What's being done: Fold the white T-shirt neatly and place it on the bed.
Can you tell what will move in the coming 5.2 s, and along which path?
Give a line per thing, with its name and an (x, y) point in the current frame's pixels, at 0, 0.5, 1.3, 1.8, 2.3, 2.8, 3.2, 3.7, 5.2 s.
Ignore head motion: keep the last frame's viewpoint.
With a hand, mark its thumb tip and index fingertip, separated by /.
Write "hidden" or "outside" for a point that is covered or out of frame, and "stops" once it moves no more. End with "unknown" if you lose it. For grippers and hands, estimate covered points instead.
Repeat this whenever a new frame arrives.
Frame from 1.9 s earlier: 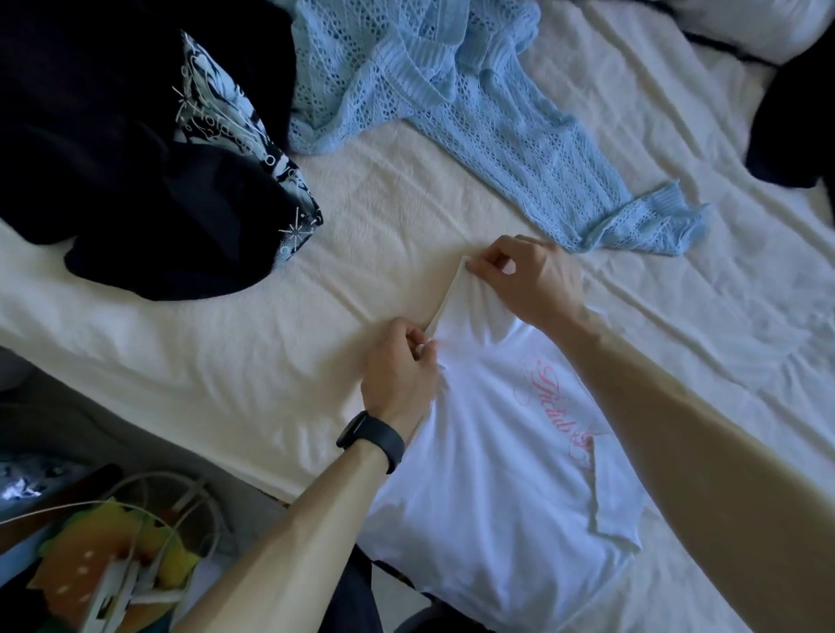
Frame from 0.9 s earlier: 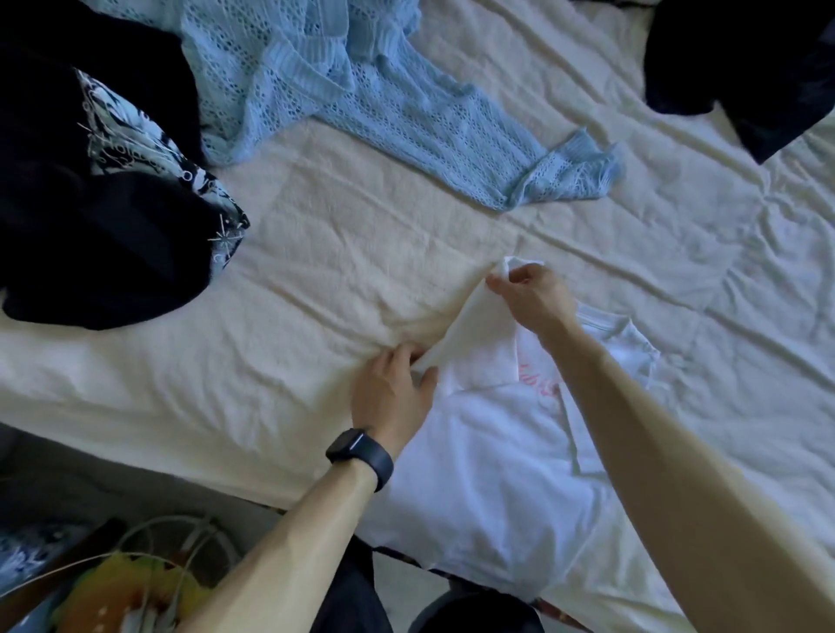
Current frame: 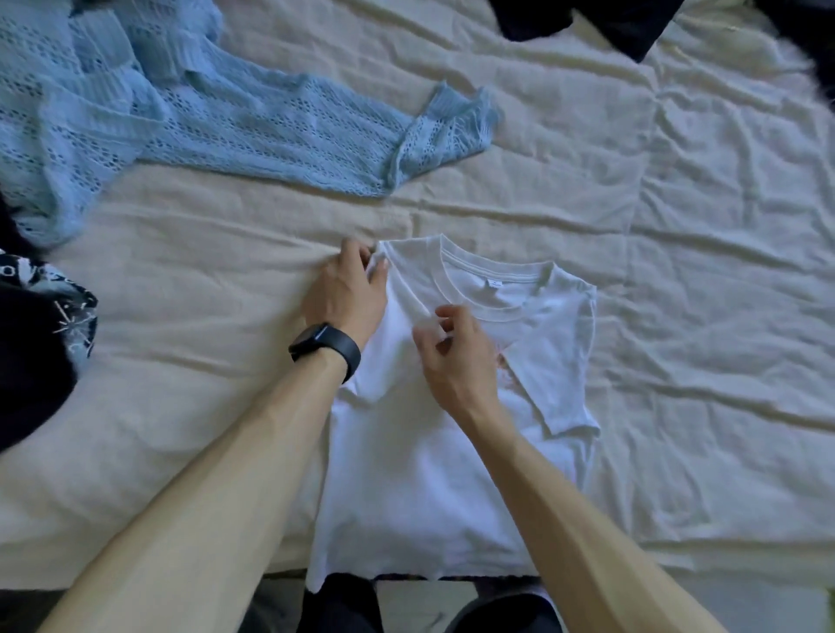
white T-shirt: (450, 418) (464, 416) (466, 448) (480, 615) (504, 575) (474, 436) (473, 425) (470, 423) (468, 442)
left hand: (383, 258)/(366, 259) (437, 368)/(432, 313) (319, 580)/(313, 606) outside outside (364, 332)/(360, 345) (361, 317)/(346, 337) (345, 451)/(319, 467) (511, 526)/(514, 466)
right hand: (422, 327)/(435, 317) (531, 359)/(553, 322) (550, 588)/(547, 599) outside outside (603, 397)/(600, 404) (601, 364)/(596, 372) (578, 485)/(579, 509) (570, 468)/(586, 423)

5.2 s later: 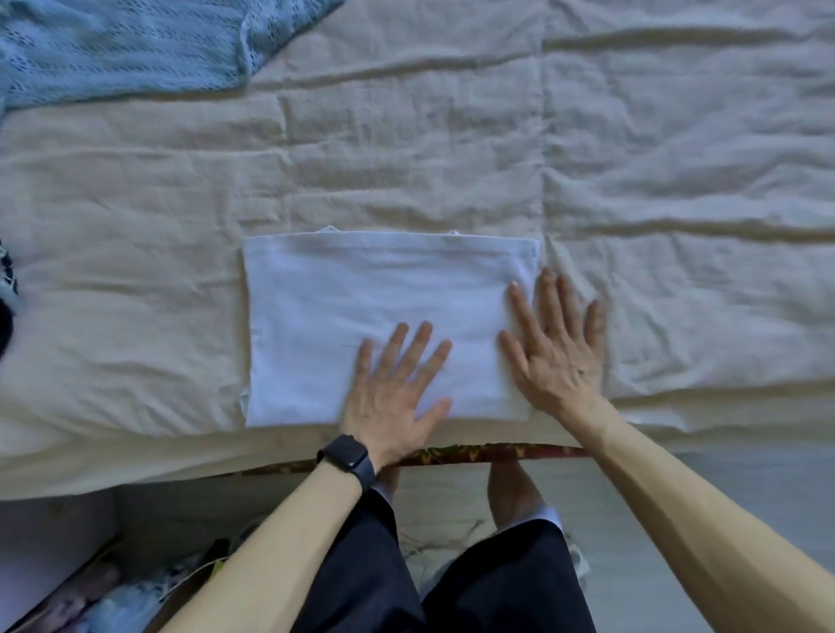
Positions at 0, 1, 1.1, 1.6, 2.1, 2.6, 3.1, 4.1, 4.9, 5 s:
white T-shirt: (391, 324) (403, 343) (394, 339) (327, 342) (296, 344) (283, 329) (317, 335) (404, 384) outside hidden
left hand: (447, 397)/(443, 340) (483, 399)/(494, 381) (488, 403)/(497, 380) (335, 429)/(336, 412) (247, 411)/(248, 410) (252, 412)/(236, 399) (257, 386)/(253, 410) (372, 327)/(342, 287) unknown
right hand: (507, 334)/(522, 284) (485, 267)/(495, 295) (502, 272)/(507, 283) (409, 265)/(403, 271) (265, 257)/(264, 278) (312, 309)/(327, 294) (382, 387)/(384, 408) (454, 413)/(471, 401) outside unknown

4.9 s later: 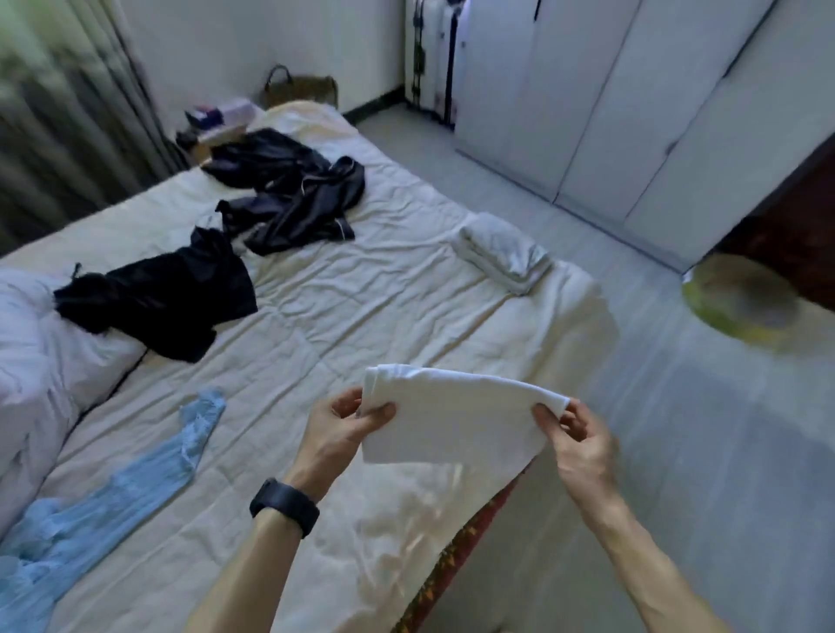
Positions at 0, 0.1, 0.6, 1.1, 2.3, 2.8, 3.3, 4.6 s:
white T-shirt: (457, 418) (524, 353) (803, 212) (741, 124) (522, 206) (521, 226) (518, 219) (522, 202)
left hand: (395, 409)/(392, 390) (445, 343)/(441, 318) (744, 139)/(719, 113) (690, 56)/(668, 48) (494, 183)/(494, 180) (495, 211)/(483, 206) (509, 218)/(508, 208) (499, 219)/(496, 217)
right hand: (534, 409)/(536, 409) (627, 349)/(634, 347) outside outside (548, 228)/(547, 229) (537, 249)/(545, 250) (512, 228)/(518, 219) (542, 223)/(532, 225)

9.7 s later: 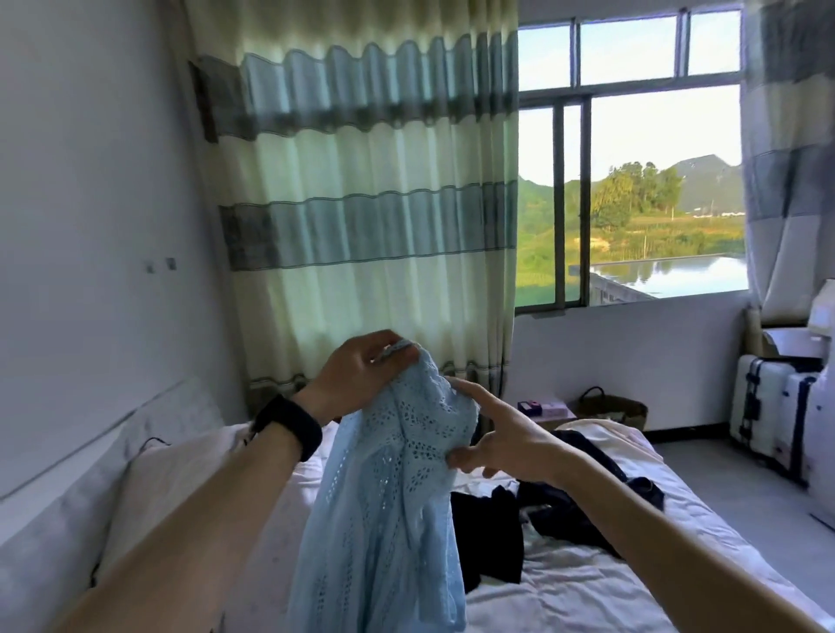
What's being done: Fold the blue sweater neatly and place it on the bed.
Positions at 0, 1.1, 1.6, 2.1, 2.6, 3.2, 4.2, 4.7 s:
light blue knit sweater: (389, 502) (431, 497) (408, 548) (409, 570) (500, 590) (489, 596) (600, 628) outside
left hand: (416, 347)/(411, 360) (412, 349)/(403, 353) (296, 401)/(287, 410) (288, 497)/(300, 502) (434, 513)/(427, 532) (433, 544)/(428, 541) (531, 604)/(490, 557) (389, 614)/(383, 632)
right hand: (450, 460)/(439, 398) (413, 512)/(442, 526) (509, 482)/(511, 483) (487, 402)/(484, 416) (450, 421)/(465, 430) (520, 453)/(538, 446) (532, 486)/(561, 484) (588, 498)/(611, 494)

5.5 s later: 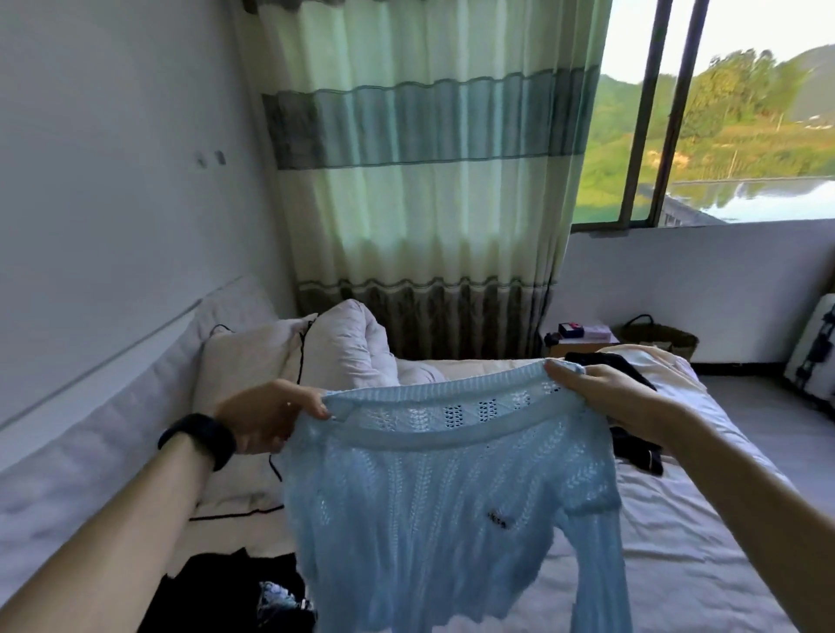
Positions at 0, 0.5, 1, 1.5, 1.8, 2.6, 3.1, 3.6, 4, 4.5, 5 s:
light blue knit sweater: (437, 502) (392, 553) (347, 577) (365, 618) outside outside (490, 630) outside outside outside outside
left hand: (331, 427)/(355, 424) (269, 422)/(280, 429) (230, 479)/(262, 476) (235, 448)/(235, 457) (281, 522)/(267, 552) outside (374, 502)/(367, 516) (432, 600)/(420, 574) outside outside outside
right hand: (541, 366)/(541, 399) (541, 406)/(530, 416) (501, 476)/(499, 461) (585, 469)/(589, 469) (645, 476)/(660, 515) (727, 613)/(744, 615) (595, 508)/(606, 511) (541, 615)/(553, 591) outside outside outside

